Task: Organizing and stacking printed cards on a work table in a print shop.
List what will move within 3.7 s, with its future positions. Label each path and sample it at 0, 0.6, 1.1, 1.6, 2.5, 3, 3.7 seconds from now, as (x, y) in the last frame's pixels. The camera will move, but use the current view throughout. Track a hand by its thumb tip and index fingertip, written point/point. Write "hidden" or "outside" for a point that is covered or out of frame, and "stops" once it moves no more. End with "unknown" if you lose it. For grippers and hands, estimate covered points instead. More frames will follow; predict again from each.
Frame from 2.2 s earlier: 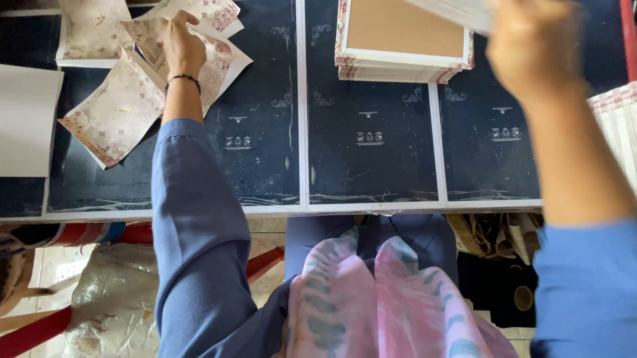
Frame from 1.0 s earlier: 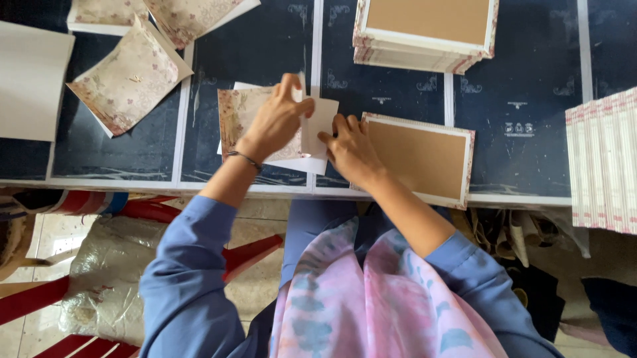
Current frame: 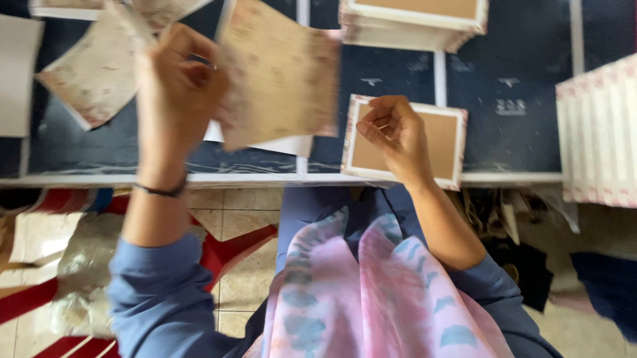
floral printed sheet: (279, 78) (419, 133) (410, 138) (410, 140) (401, 139) stops
left hand: (215, 75)/(217, 70) (361, 144)/(359, 127) (346, 165)/(354, 128) (347, 165)/(354, 129) (347, 163)/(352, 128) (343, 166)/(350, 130) (344, 142)/(355, 117)
right hand: (361, 125)/(371, 108) (470, 165)/(490, 168) (458, 172)/(470, 173) (452, 174)/(465, 173) (452, 178)/(457, 173) (454, 179)/(457, 161) (453, 176)/(451, 139)

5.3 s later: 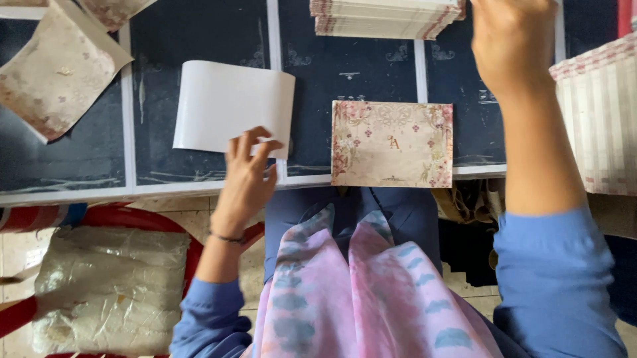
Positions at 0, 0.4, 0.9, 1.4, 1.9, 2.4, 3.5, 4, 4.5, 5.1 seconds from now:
floral printed sheet with white back: (234, 108) (231, 89) (318, 142) (378, 109) (400, 122) (399, 142) (391, 143) stops
brown board with white floral border: hidden (392, 144) (401, 156) (401, 156) (401, 156) hidden hidden hidden hidden hidden
left hand: (269, 167)/(281, 147) (231, 122)/(227, 117) (301, 99)/(294, 104) (322, 112)/(320, 122) (323, 140)/(315, 135) (334, 167)/(327, 166) (337, 169)/(327, 166) (339, 169)/(324, 161) (334, 173)/(331, 141) (329, 164)/(331, 131)
right hand: outside/(486, 15) (412, 178)/(404, 171) (409, 179)/(448, 146) (399, 182)/(404, 175) (446, 177)/(455, 169) (454, 176)/(459, 171) (442, 174)/(453, 166) (442, 175)/(447, 172) (440, 177)/(444, 162) (443, 164)/(450, 160)

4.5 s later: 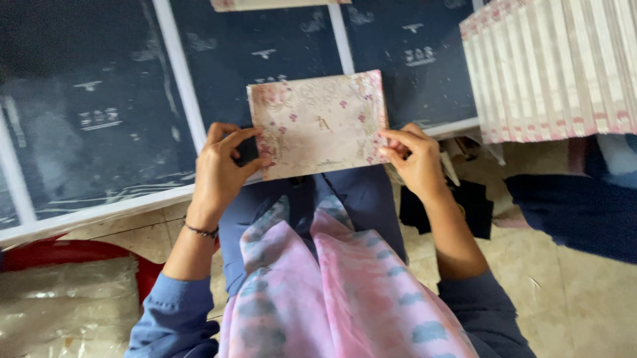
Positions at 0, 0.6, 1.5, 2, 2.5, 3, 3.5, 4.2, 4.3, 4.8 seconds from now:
floral printed sheet: outside outside outside outside outside outside (147, 154) outside (12, 133) (274, 115)
floral printed sheet with white back: hidden hidden hidden outside outside outside (179, 143) (143, 96) stops
brown board with white floral border: hidden outside outside (311, 128) (313, 133) stops
left hand: (269, 164)/(257, 130) (261, 155)/(256, 118) (258, 150)/(251, 112) (252, 140)/(253, 117) outside outside (167, 123)/(163, 114) outside outside (172, 106)/(164, 110)
right hand: (380, 149)/(381, 133) (380, 135)/(387, 130) outside (348, 157)/(338, 149) (340, 175)/(340, 152) (370, 156)/(363, 146) (205, 111)/(200, 94) (213, 38)/(200, 32) (202, 53)/(202, 50) (334, 138)/(352, 128)

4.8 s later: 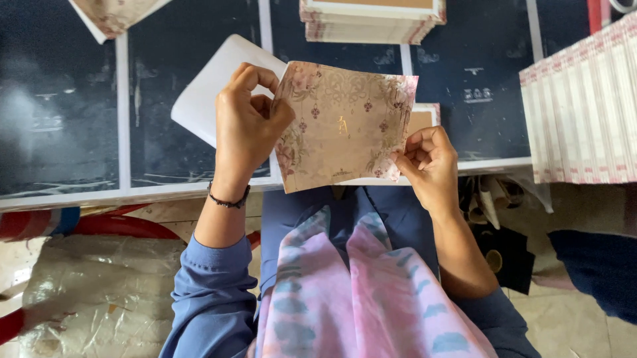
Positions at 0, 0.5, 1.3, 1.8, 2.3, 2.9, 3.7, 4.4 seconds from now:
floral printed sheet: (343, 126) (389, 136) (387, 137) (386, 137) (388, 136) (389, 137) (382, 140) (382, 139)
left hand: (278, 103)/(274, 104) (320, 137)/(311, 137) (328, 170)/(326, 154) (330, 169)/(327, 153) (332, 169)/(326, 153) (329, 169)/(324, 154) (327, 170)/(327, 145) (323, 147)/(326, 124)
right hand: (393, 153)/(411, 146) (448, 157)/(458, 158) (444, 154)/(449, 154) (441, 154)/(444, 153) (433, 165)/(436, 150) (432, 169)/(436, 155) stops

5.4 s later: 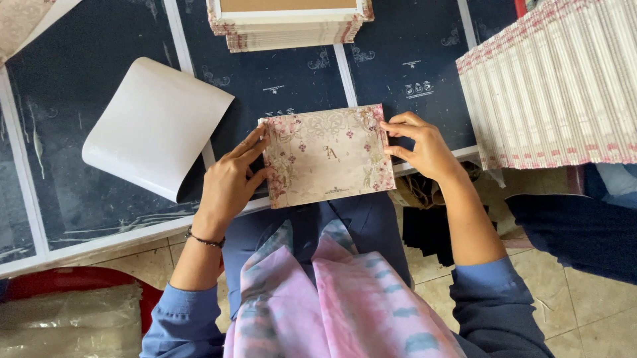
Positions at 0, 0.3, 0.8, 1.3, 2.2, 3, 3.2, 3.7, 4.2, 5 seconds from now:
floral printed sheet with white back: (157, 127) (157, 127) (157, 127) (157, 127) (157, 127) (125, 99) (173, 120) (268, 136) (336, 146) (330, 153)
brown board with white floral border: (289, 5) (289, 5) (289, 5) (328, 95) (321, 161) (321, 161) (321, 161) (321, 161) hidden hidden
left hand: (266, 170)/(269, 138) (267, 172)/(269, 139) (270, 170)/(268, 149) (272, 170)/(267, 150) (263, 171)/(246, 151) (113, 87)/(117, 96) (83, 130)/(104, 138) (205, 192)/(209, 196) (270, 182)/(260, 182) (272, 191)/(266, 190)
right hand: (383, 151)/(381, 127) (384, 152)/(382, 129) (323, 41)/outside (389, 118)/(380, 110) (387, 173)/(401, 147) (380, 179)/(382, 162) (348, 197)/(333, 181) (326, 193)/(334, 184) (403, 172)/(410, 164) (392, 170)/(398, 163)

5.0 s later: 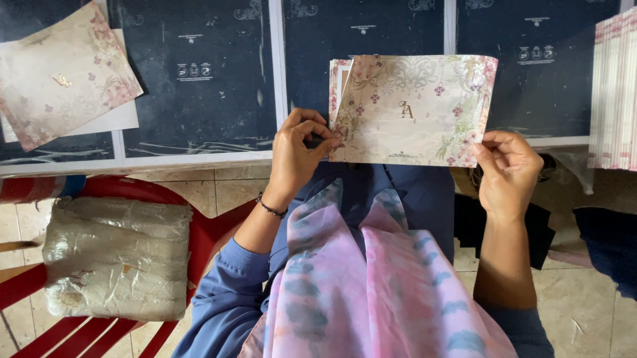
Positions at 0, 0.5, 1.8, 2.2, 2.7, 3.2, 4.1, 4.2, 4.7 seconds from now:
brown board with white floral border: outside outside outside outside outside outside (392, 116) stops
left hand: (339, 140)/(333, 138) (340, 140)/(331, 136) (335, 129)/(334, 103) (333, 129)/(332, 92) (340, 130)/(333, 86) (332, 127)/(332, 88) (302, 102)/(302, 85) (248, 90)/(242, 79) (127, 75)/(120, 80)
right hand: (474, 144)/(484, 137) (463, 144)/(480, 131) (466, 145)/(471, 133) (460, 148)/(470, 129) (459, 56)/(471, 48) outside (420, 158)/(416, 152) (415, 161)/(415, 151) (422, 145)/(420, 133)

